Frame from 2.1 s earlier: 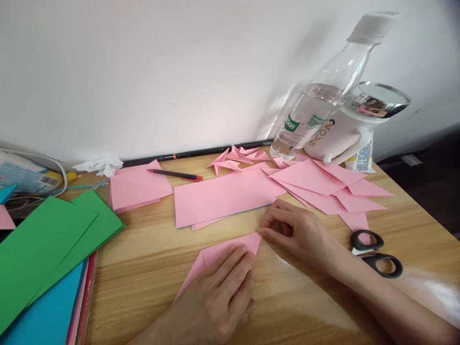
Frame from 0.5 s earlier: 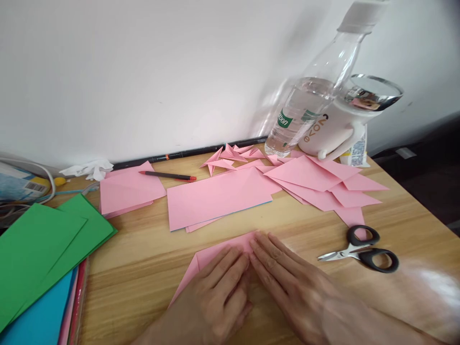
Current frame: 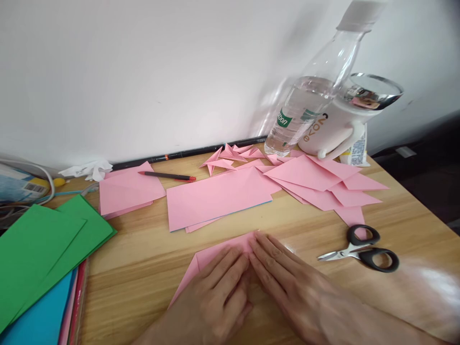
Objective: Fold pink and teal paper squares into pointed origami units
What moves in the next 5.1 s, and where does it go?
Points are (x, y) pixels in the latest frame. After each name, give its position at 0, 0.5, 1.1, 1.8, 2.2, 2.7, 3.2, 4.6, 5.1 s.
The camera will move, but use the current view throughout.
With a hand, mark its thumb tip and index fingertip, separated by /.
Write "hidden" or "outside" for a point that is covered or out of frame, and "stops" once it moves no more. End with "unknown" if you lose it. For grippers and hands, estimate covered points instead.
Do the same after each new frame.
folded pink paper unit: (213, 261) (212, 261) (211, 264) (204, 269) (203, 266) (198, 283) (195, 295) (283, 183) (289, 185)
pink paper sheet: (218, 198) (218, 198) (218, 198) (218, 198) (218, 198) (218, 198) (218, 198) (202, 207) (200, 212)
left hand: (270, 297)/(269, 278) (268, 296)/(271, 272) (279, 312)/(272, 272) (284, 326)/(274, 276) (282, 323)/(271, 277) outside/(283, 312) outside (200, 238)/(203, 220) (180, 243)/(195, 234)
right hand: (289, 288)/(262, 255) (286, 291)/(265, 257) (298, 275)/(267, 260) (273, 226)/(277, 217) (280, 219)/(277, 221) (264, 255)/(264, 252) (260, 276)/(263, 256) (328, 180)/(315, 170) (292, 208)/(281, 196)

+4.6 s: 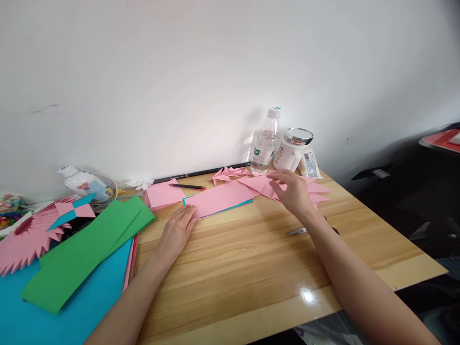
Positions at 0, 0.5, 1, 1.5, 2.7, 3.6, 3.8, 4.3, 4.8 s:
pink paper sheet: (219, 198) (219, 200) (222, 204) (233, 235) (236, 246) (236, 246) (236, 245) (236, 249) (235, 256)
left hand: (218, 217)/(219, 208) (208, 214)/(215, 212) (214, 219)/(219, 221) (223, 258)/(226, 264) (225, 265)/(236, 248) (229, 276)/(238, 256) (228, 273)/(238, 254) (228, 272)/(237, 254) (226, 277)/(236, 255)
right hand: (293, 182)/(286, 177) (273, 199)/(267, 193) (278, 192)/(268, 192) (240, 276)/(242, 257) (235, 256)/(234, 247) (238, 249)/(239, 252) (240, 246)/(237, 249) (243, 250)/(236, 251) (243, 253)/(234, 252)

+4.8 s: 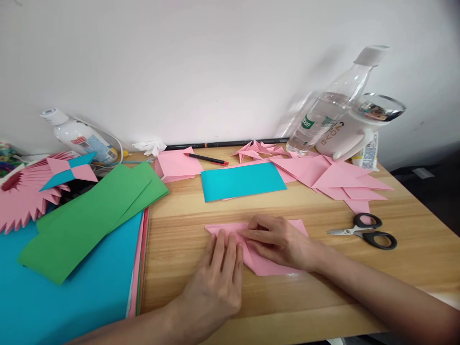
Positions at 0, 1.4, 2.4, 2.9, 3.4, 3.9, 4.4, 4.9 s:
left hand: (251, 270)/(262, 245) (251, 270)/(261, 245) (249, 266)/(257, 240) (249, 264)/(256, 237) (251, 265)/(255, 238) (250, 263)/(255, 237) (251, 265)/(252, 241) (245, 259)/(250, 240)
right hand: (271, 242)/(258, 239) (275, 239)/(264, 237) (275, 238)/(265, 236) (274, 237)/(265, 236) (275, 236)/(267, 236) (275, 236)/(270, 237) stops

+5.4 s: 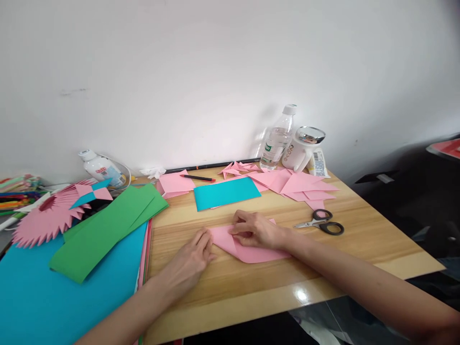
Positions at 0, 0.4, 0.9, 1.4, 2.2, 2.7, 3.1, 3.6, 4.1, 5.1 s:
pink paper sheet: (248, 244) (247, 244) (246, 244) (245, 244) (245, 244) (246, 245) (238, 245) (230, 233) (228, 229) (223, 230)
left hand: (235, 253)/(232, 239) (241, 298)/(249, 250) (242, 326)/(251, 257) (235, 332)/(253, 256) (243, 324)/(257, 257) (240, 324)/(261, 264) (246, 267)/(245, 246) (252, 235)/(246, 234) (249, 226)/(249, 211) (244, 227)/(257, 223)
right hand: (257, 235)/(252, 237) (254, 236)/(256, 238) (241, 244)/(243, 251) (227, 233)/(229, 239) (240, 231)/(238, 234) (255, 216)/(248, 217) (301, 235)/(283, 232) (273, 218)/(263, 207) (265, 221)/(261, 223) (272, 227)/(271, 230)

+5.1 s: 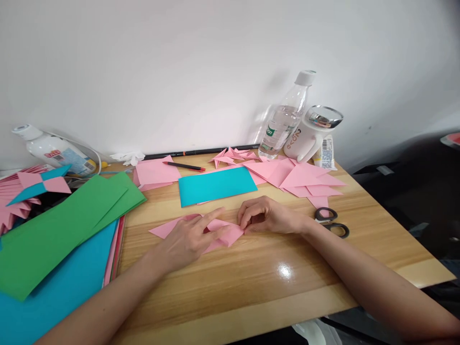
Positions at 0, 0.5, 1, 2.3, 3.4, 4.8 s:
left hand: (229, 230)/(246, 225) (237, 234)/(241, 215) (238, 228)/(242, 217) (237, 233)/(241, 225) (240, 241)/(240, 235) (239, 241)/(243, 236)
right hand: (263, 232)/(262, 234) (253, 235)/(248, 226) (255, 242)/(237, 211) (261, 247)/(245, 237) (260, 240)/(250, 240) (262, 240)/(251, 240)

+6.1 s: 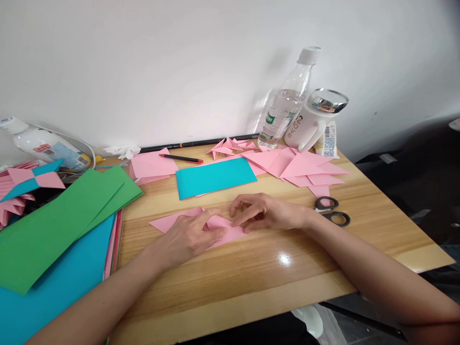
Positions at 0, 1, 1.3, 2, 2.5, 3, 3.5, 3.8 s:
left hand: (237, 233)/(239, 232) (237, 232)/(240, 232) (237, 233)/(243, 227) (237, 233)/(237, 236) (239, 233)/(241, 230) (239, 242)/(245, 241) (239, 242)/(243, 241) (241, 244)/(241, 244)
right hand: (264, 231)/(251, 229) (264, 230)/(251, 230) (264, 232)/(252, 231) (264, 231)/(252, 230) (264, 232)/(252, 231) (265, 230)/(265, 234) stops

